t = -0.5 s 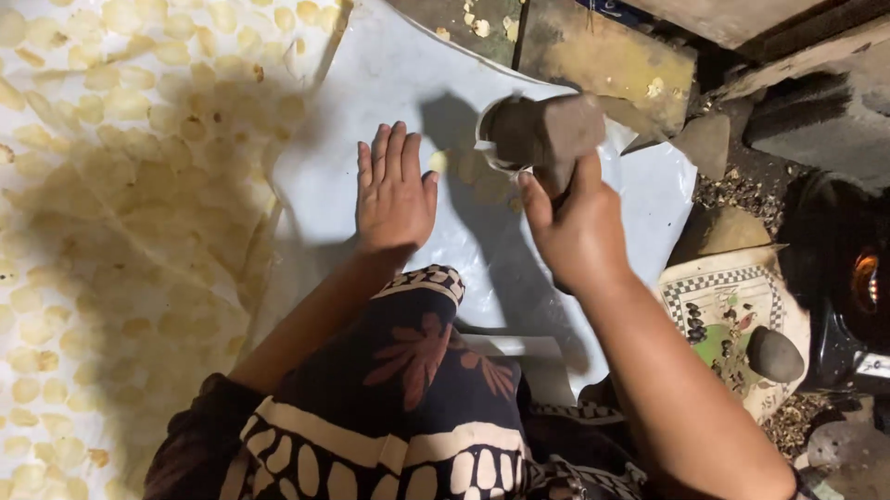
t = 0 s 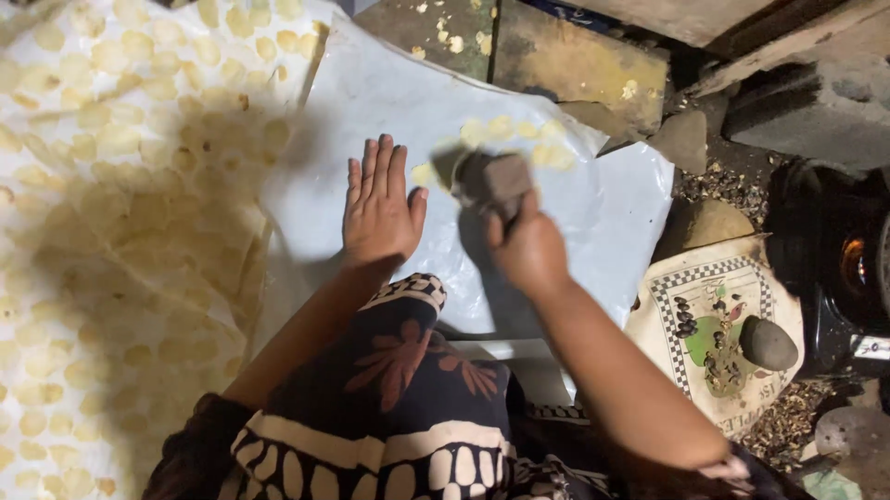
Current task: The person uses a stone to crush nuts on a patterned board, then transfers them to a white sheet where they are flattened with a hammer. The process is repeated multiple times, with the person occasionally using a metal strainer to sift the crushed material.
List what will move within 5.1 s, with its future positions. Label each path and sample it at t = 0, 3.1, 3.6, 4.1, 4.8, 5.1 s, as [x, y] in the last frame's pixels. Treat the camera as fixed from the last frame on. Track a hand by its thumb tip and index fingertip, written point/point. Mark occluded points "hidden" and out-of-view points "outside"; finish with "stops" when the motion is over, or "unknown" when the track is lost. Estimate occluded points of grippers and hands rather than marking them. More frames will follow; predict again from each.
metal hammer with dark handle: [501, 192] [471, 235] stops
right hand: [491, 221]/[520, 206] outside outside outside [740, 390]/[746, 386] [758, 357]/[783, 323]

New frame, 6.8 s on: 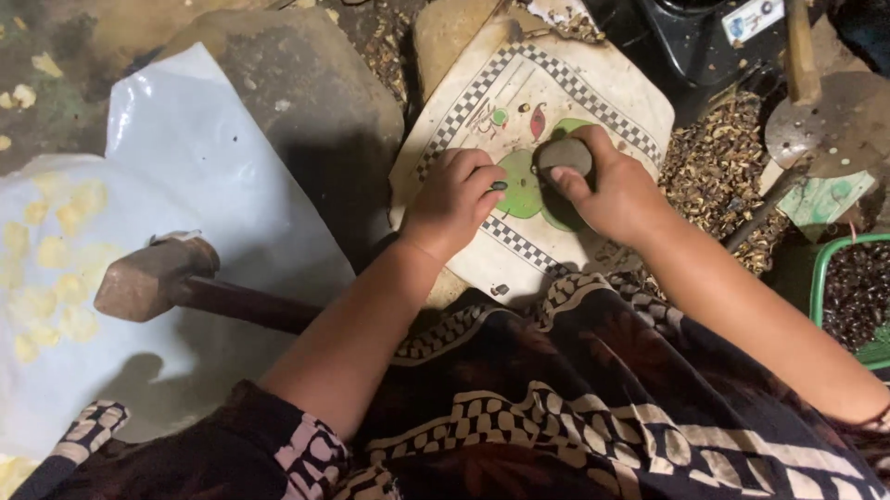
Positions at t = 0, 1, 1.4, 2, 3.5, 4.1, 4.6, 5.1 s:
round grey stone: [565, 160] [543, 147] [540, 157] [538, 175] [533, 151] [512, 158] [526, 168] [521, 138]
handful of small nuts: [496, 185] [487, 161] hidden hidden hidden [515, 204] stops
left hand: [500, 191]/[503, 174] [488, 166]/[487, 154] [503, 183]/[492, 149] [508, 175]/[504, 164] [484, 167]/[482, 156] [475, 166]/[479, 150] [497, 162]/[491, 146] [487, 174]/[479, 128]
right hand: [554, 179]/[566, 141] [543, 183]/[548, 140] [526, 182]/[539, 130] [541, 209]/[541, 168] [529, 179]/[544, 145] [518, 190]/[519, 139] [532, 206]/[532, 163] [517, 164]/[533, 125]

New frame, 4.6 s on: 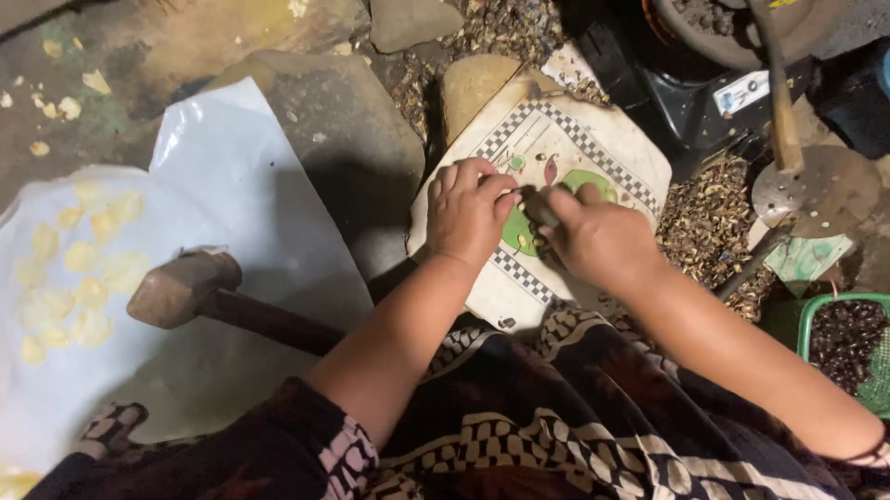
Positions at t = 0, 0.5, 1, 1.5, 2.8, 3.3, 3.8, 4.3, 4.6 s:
round grey stone: [542, 208] [539, 181] [553, 157] [574, 155] stops
handful of small nuts: [524, 242] [524, 242] [524, 242] [524, 242] [519, 227] [522, 224] [531, 213] [540, 218] [553, 228]
left hand: [515, 201]/[511, 186] [506, 211]/[502, 169] [505, 215]/[502, 177] [507, 189]/[511, 182] [522, 228]/[524, 232] [527, 223]/[527, 225] [528, 220]/[538, 209] [542, 208]/[548, 212] [562, 213]/[550, 194]
right hand: [547, 244]/[549, 205] [535, 204]/[551, 171] [561, 192]/[555, 151] [578, 265]/[576, 244] [603, 249]/[597, 237] [553, 246]/[554, 236] [595, 221]/[596, 214] [577, 227]/[566, 228] [565, 233]/[566, 221]

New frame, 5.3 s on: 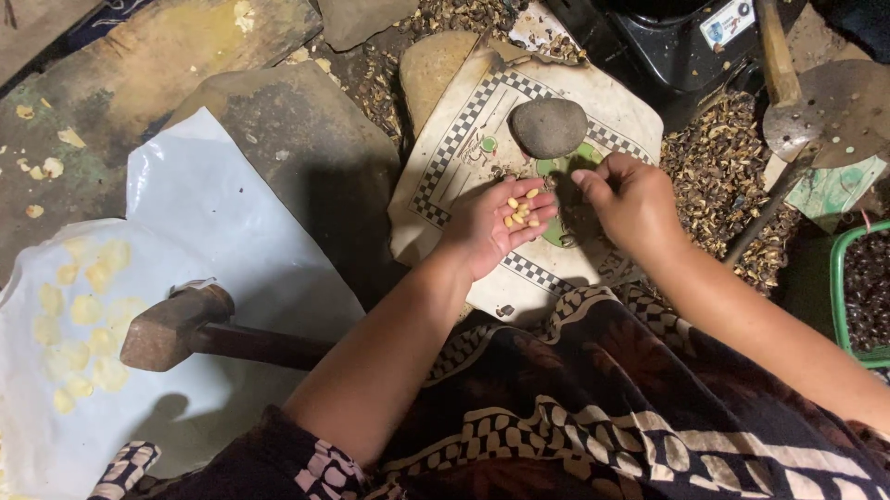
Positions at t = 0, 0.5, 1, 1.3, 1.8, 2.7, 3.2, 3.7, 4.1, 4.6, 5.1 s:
metal hammer with dark handle: [199, 335] [199, 335] [199, 335] [199, 335] [225, 295] [139, 136] outside [106, 180] [86, 185] [173, 220] [135, 248]
left hand: [512, 177]/[540, 178] [518, 179]/[539, 176] [535, 195]/[542, 208] [42, 98]/[70, 76] [181, 238]/[187, 232] [159, 244]/[134, 243] [188, 198]/[174, 197] [115, 280]/[94, 277] [156, 255]/[136, 260] [127, 285]/[100, 274] [105, 300]/[95, 301]
right hand: [579, 185]/[585, 195] [536, 219]/[538, 214] [582, 210]/[574, 195] [475, 232]/[447, 188] [231, 328]/[271, 292] [139, 174]/[192, 150] outside/[36, 170] [120, 209]/[162, 200] [103, 210]/[139, 207] [188, 247]/[217, 219] [149, 268]/[174, 243]

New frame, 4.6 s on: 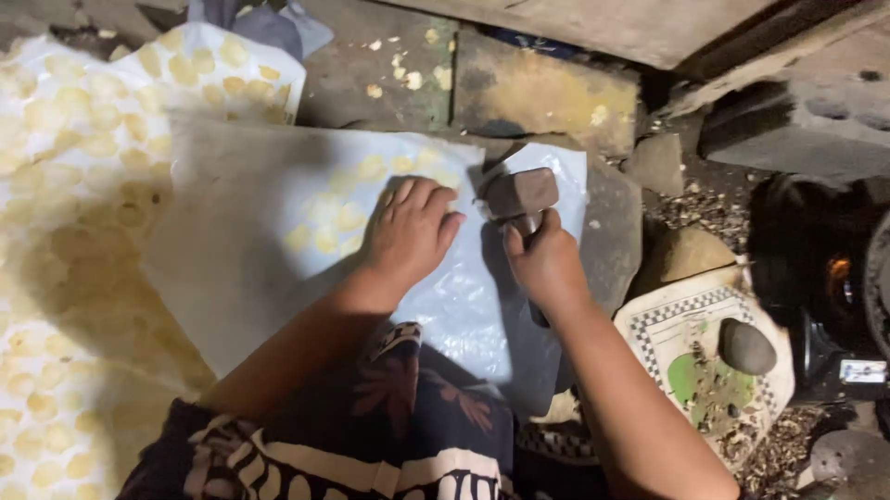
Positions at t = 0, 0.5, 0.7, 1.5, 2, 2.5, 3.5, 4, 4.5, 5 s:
metal hammer with dark handle: [521, 208] [512, 213] [542, 190] [542, 189] [487, 214] [486, 215] [499, 206] [544, 157] [452, 205] [462, 217]
left hand: [461, 222]/[454, 199] [436, 216]/[433, 213] [472, 214]/[463, 213] [443, 209]/[446, 205] [410, 213]/[404, 185] [414, 220]/[412, 217] [388, 218]/[386, 208] [438, 213]/[430, 193] [366, 219]/[355, 188] [396, 229]/[364, 184]
right hand: [511, 231]/[536, 228] [501, 230]/[526, 228] [526, 213]/[536, 226] [523, 212]/[543, 224] [482, 242]/[509, 231] [477, 240]/[506, 228] [478, 242]/[520, 247] [516, 199]/[536, 179] [450, 234]/[474, 223] [457, 237]/[484, 225]

